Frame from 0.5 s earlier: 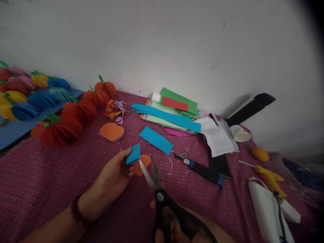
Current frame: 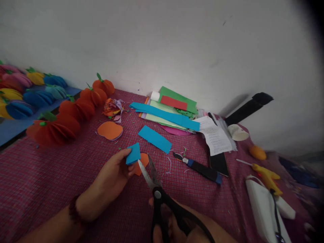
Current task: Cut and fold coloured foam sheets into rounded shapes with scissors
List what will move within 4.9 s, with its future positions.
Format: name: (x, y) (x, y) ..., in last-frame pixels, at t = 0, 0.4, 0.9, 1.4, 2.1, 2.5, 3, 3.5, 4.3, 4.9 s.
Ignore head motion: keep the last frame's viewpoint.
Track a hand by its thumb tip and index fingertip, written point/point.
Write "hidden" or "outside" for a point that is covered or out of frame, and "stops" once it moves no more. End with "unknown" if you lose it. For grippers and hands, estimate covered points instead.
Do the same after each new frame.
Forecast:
black-handled scissors: (164, 202) (168, 193) (167, 193) (187, 188) (216, 197) stops
small folded blue foam piece: (134, 154) (144, 162) (146, 167) (142, 167) (156, 194) (168, 179) (165, 187) (172, 192) (170, 184) (156, 164)
small stack of blue foam pieces: hidden hidden hidden hidden hidden hidden hidden (156, 185) (137, 185) (122, 186)
left hand: (132, 150)/(129, 158) (149, 164)/(145, 171) (151, 170)/(147, 174) (140, 156)/(141, 169) (153, 172)/(149, 201) (156, 186)/(152, 184) (160, 183)/(155, 194) (163, 193)/(158, 194) unknown
right hand: outside/(149, 203) outside/(151, 198) (185, 201)/(155, 199) (202, 203)/(190, 188) (163, 189)/(163, 194) (177, 175)/(178, 181) (170, 182)/(171, 185) (163, 201)/(160, 178) (177, 172)/(175, 167) (169, 176)/(167, 179)

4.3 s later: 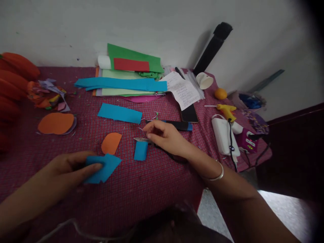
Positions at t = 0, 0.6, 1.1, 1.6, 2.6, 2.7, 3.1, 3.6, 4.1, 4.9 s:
small folded blue foam piece: (141, 151) (122, 139) (123, 138) (130, 141) (135, 151) (136, 155) (136, 156) (137, 158) (136, 151) (135, 153)
small stack of blue foam pieces: (101, 166) (79, 175) stops
right hand: (146, 137)/(142, 134) (140, 143)/(139, 147) (144, 142)/(140, 145) (142, 138)/(137, 140) (138, 149)/(137, 143) (139, 150)/(136, 145) (144, 151)/(139, 151) (139, 150)/(134, 145) (138, 162)/(136, 147) (137, 150)/(141, 152)

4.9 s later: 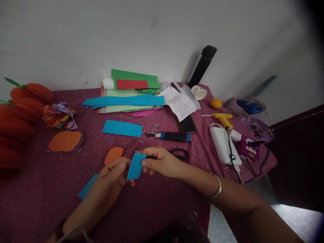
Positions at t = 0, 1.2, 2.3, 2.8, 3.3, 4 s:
small folded blue foam piece: (136, 166) (137, 172) (138, 169) (138, 164) (139, 171) (141, 169)
left hand: (130, 162)/(136, 169) (137, 177)/(135, 178) (141, 177)/(138, 178) (134, 168)/(133, 166) (128, 160)/(131, 167) (137, 172)/(135, 157)
right hand: (138, 164)/(141, 165) (139, 169)/(139, 169) (138, 184)/(135, 169) (139, 178)/(132, 160) (138, 172)/(139, 171) (140, 160)/(146, 163)

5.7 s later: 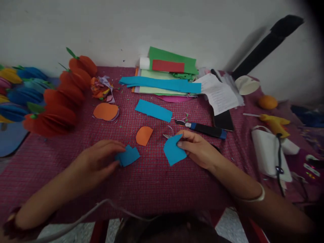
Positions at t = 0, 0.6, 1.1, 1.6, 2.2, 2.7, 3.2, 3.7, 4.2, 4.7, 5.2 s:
black-handled scissors: (175, 139) (175, 139) (175, 139) (175, 139) (175, 139) (175, 139) (175, 139) (193, 147) (220, 165) (206, 240) (189, 222)
small folded blue foam piece: (175, 150) (167, 166) (164, 160) (165, 155) (162, 152) (164, 157) (164, 149) (159, 137) (163, 167) outside (155, 216)
small stack of blue foam pieces: (128, 156) (124, 154) (121, 155) stops
left hand: (122, 159)/(127, 151) (112, 152)/(115, 151) (117, 154)/(124, 147) (156, 161)/(165, 162) (159, 154)/(155, 163) (161, 162)/(159, 168) (163, 153)/(160, 159) (176, 145)/(164, 140) (188, 178)/(168, 159) (195, 241)/outside (177, 207)/(172, 219)
right hand: (176, 144)/(176, 141) (168, 159)/(168, 161) (166, 154)/(168, 153) (171, 156)/(169, 153) (165, 160)/(170, 158) (167, 162)/(171, 162) (164, 158)/(169, 160) (210, 160)/(200, 151) (227, 193)/(207, 156) unknown

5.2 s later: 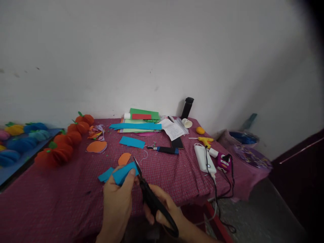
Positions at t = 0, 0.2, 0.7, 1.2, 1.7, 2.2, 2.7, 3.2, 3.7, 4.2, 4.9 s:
left hand: (135, 169)/(133, 176) (135, 170)/(132, 175) (138, 170)/(132, 178) (139, 170)/(133, 178) (140, 170)/(134, 175) (135, 170)/(128, 182) (137, 173)/(131, 182) (135, 173)/(130, 182) (134, 171)/(128, 179) (131, 171)/(127, 176) (128, 170)/(125, 174)
right hand: (158, 222)/(140, 189) (154, 221)/(140, 190) (153, 219)/(141, 188) (150, 216)/(141, 187) (148, 213)/(142, 186) (156, 220)/(140, 190) (156, 215)/(140, 191) (154, 214)/(140, 190) (153, 212)/(139, 189) (151, 212)/(139, 189) (149, 213)/(139, 189)

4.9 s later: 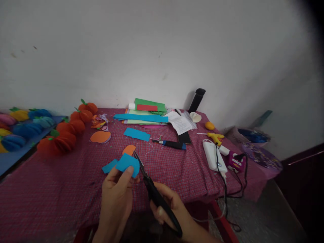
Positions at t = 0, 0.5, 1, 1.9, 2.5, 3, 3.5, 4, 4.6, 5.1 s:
black-handled scissors: (149, 184) (149, 184) (155, 177) (160, 180) (163, 178) (161, 180) (170, 165) stops
small folded blue foam piece: (128, 165) (129, 164) (138, 152) (144, 167) (147, 169) (146, 169) (148, 170) (162, 181) (161, 179) (160, 178)
left hand: (134, 165)/(130, 170) (134, 164)/(131, 167) (143, 154)/(139, 153) (148, 168)/(146, 166) (152, 169)/(149, 169) (153, 165)/(148, 170) (149, 162)/(146, 172) (163, 173)/(160, 180) (158, 179)/(164, 182) (160, 182)/(163, 182)
right hand: (157, 215)/(145, 185) (155, 213)/(145, 186) (158, 196)/(149, 179) (175, 201)/(154, 183) (176, 198)/(155, 183) (176, 203)/(154, 181) (178, 175)/(172, 160) (169, 185)/(160, 184) (164, 181)/(166, 186) (164, 180)/(166, 184)

